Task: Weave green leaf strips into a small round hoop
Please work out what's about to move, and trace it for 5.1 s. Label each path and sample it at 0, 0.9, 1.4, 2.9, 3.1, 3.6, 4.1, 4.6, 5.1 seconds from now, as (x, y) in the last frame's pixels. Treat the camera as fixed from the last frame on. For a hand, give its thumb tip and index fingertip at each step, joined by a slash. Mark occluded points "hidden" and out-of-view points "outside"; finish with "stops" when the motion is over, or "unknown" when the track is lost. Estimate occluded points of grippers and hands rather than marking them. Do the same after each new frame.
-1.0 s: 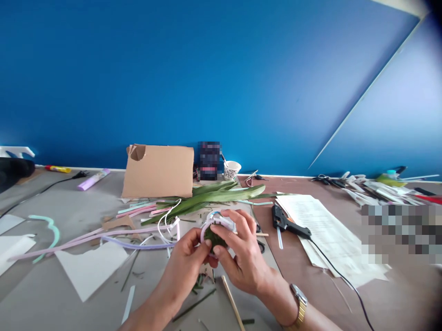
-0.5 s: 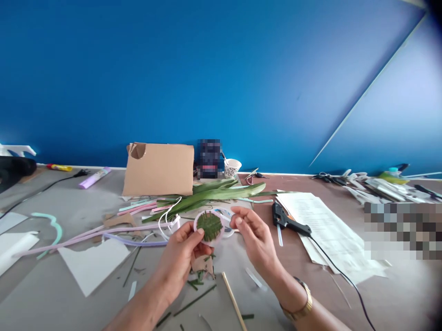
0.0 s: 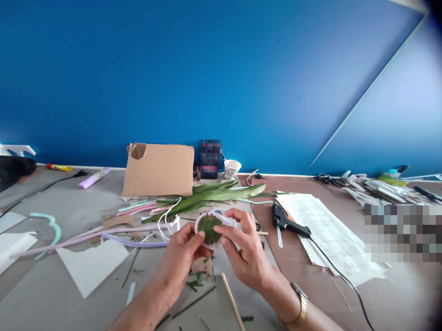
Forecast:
small pink hoop with woven green leaves: (209, 229) (204, 223) (203, 223) (204, 225) (203, 224) (204, 223) (212, 231) (214, 236) (222, 229)
left hand: (208, 231)/(207, 233) (203, 227)/(200, 230) (202, 227)/(197, 231) (201, 229)/(196, 234) (202, 227)/(197, 234) (202, 230)/(199, 235) (208, 234)/(210, 239) (212, 237)/(216, 242) (213, 239)/(219, 245)
right hand: (229, 237)/(216, 230) (225, 234)/(219, 222) (223, 240)/(221, 245) (218, 244)/(218, 252) (217, 246)/(215, 252) (216, 244)/(213, 245) (217, 235)/(219, 242) (219, 239)/(220, 217) (221, 232)/(221, 231)

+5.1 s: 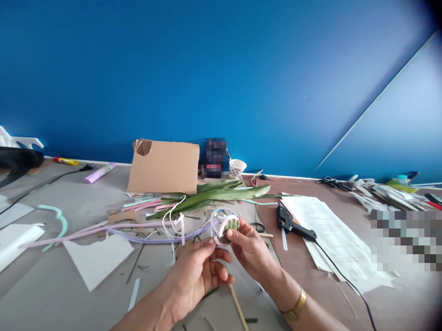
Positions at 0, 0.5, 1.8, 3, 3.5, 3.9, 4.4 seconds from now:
left hand: (219, 239)/(225, 244) (218, 236)/(215, 234) (213, 232)/(217, 233) (211, 230)/(214, 228) (217, 238)/(222, 223) (218, 235)/(219, 234) (210, 230)/(211, 234)
right hand: (228, 232)/(227, 231) (229, 226)/(226, 226) (228, 229)/(224, 232) (228, 233)/(228, 231) (238, 221)/(231, 226) (238, 220)/(227, 230) (231, 229)/(229, 219)

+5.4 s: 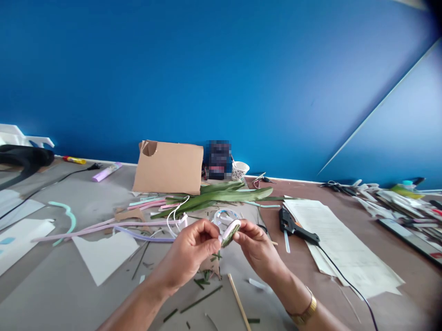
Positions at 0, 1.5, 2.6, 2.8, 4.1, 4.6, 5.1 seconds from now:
small pink hoop with woven green leaves: (231, 233) (217, 228) (183, 204) (193, 210) (210, 227) (208, 227) (207, 231)
thin roll of white tape: (225, 219) (225, 219) (228, 225) (223, 222) (233, 226) (230, 230) (231, 231)
left hand: (222, 240)/(216, 244) (219, 233)/(220, 214) (185, 203)/(180, 194) (197, 210)/(194, 200) (220, 233)/(222, 233) (216, 232)/(214, 236) (215, 235)/(213, 236)
right hand: (234, 235)/(233, 229) (246, 220)/(235, 214) (235, 221)/(230, 216) (229, 233)/(212, 224) (232, 224)/(216, 218) (228, 227)/(216, 222) (230, 228)/(215, 230)

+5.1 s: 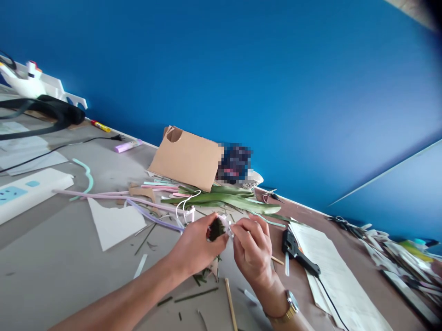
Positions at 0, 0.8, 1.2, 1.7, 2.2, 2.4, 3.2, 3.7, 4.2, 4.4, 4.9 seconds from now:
small pink hoop with woven green leaves: (218, 228) (217, 229) (222, 235) (227, 244) (231, 244) (231, 242) (231, 247) (228, 246) (229, 243) (230, 244) (232, 232)
thin roll of white tape: (242, 235) (244, 236) hidden hidden hidden hidden (246, 250) stops
left hand: (225, 234)/(222, 235) (223, 236)/(219, 238) (232, 235)/(229, 237) (230, 230)/(230, 236) (232, 235)/(229, 231) (232, 234)/(227, 232) (230, 236)/(234, 239) (228, 233)/(232, 238) (226, 229)/(231, 234) (229, 230)/(230, 234) (235, 234)/(231, 232)
right hand: (242, 232)/(229, 230) (239, 233)/(223, 231) (236, 231)/(223, 230) (234, 231)/(224, 229) (236, 234)/(223, 226) (236, 233)/(220, 226) (236, 240)/(225, 225) (238, 240)/(234, 249) (243, 241)/(226, 242) (244, 246)/(231, 250) (237, 228)/(232, 232)

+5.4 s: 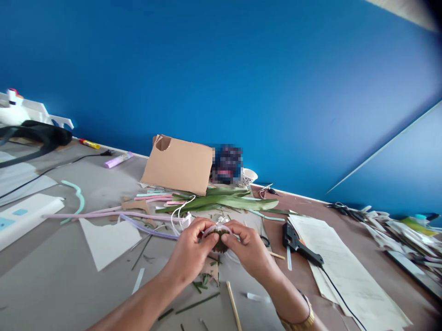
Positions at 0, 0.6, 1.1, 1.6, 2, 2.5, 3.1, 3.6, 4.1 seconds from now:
thin roll of white tape: (233, 253) (235, 243) hidden hidden hidden hidden hidden hidden hidden
left hand: (218, 234)/(218, 236) (216, 235)/(220, 233) (216, 237)/(224, 236) (215, 237)/(219, 233) (216, 236)/(219, 237) (215, 239)/(218, 242) (214, 240)/(215, 248) stops
right hand: (221, 235)/(219, 241) (239, 230)/(232, 229) (237, 235)/(227, 234) (232, 236)/(224, 235) (229, 234)/(223, 237) (224, 234)/(223, 240) (224, 232)/(224, 241) (225, 232)/(226, 243) (224, 233)/(226, 245)

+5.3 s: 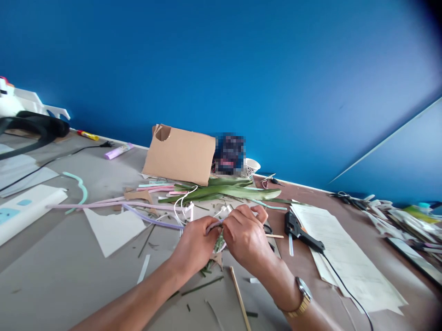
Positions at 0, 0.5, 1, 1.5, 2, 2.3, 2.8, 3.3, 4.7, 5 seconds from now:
small pink hoop with woven green leaves: (215, 231) (216, 233) (222, 233) (224, 223) (232, 238) (235, 236) (226, 221) (219, 214) (229, 216) (229, 215)
thin roll of white tape: hidden hidden (240, 238) (248, 237) (251, 238) (259, 240) hidden hidden hidden hidden
left hand: (217, 229)/(220, 237) (216, 230)/(220, 238) (221, 225)/(226, 229) (222, 217)/(223, 216) (229, 231)/(230, 236) (227, 232)/(233, 225) (227, 217)/(221, 215) (215, 215)/(211, 216) (226, 223)/(224, 217) (221, 224)/(223, 218)
right hand: (227, 223)/(230, 235) (229, 224)/(230, 236) (234, 215)/(229, 220) (234, 224)/(224, 216) (236, 233)/(222, 227) (241, 237)/(231, 224) (234, 223)/(228, 215) (234, 219)/(230, 212) (234, 222)/(232, 228) (234, 224)/(232, 230)

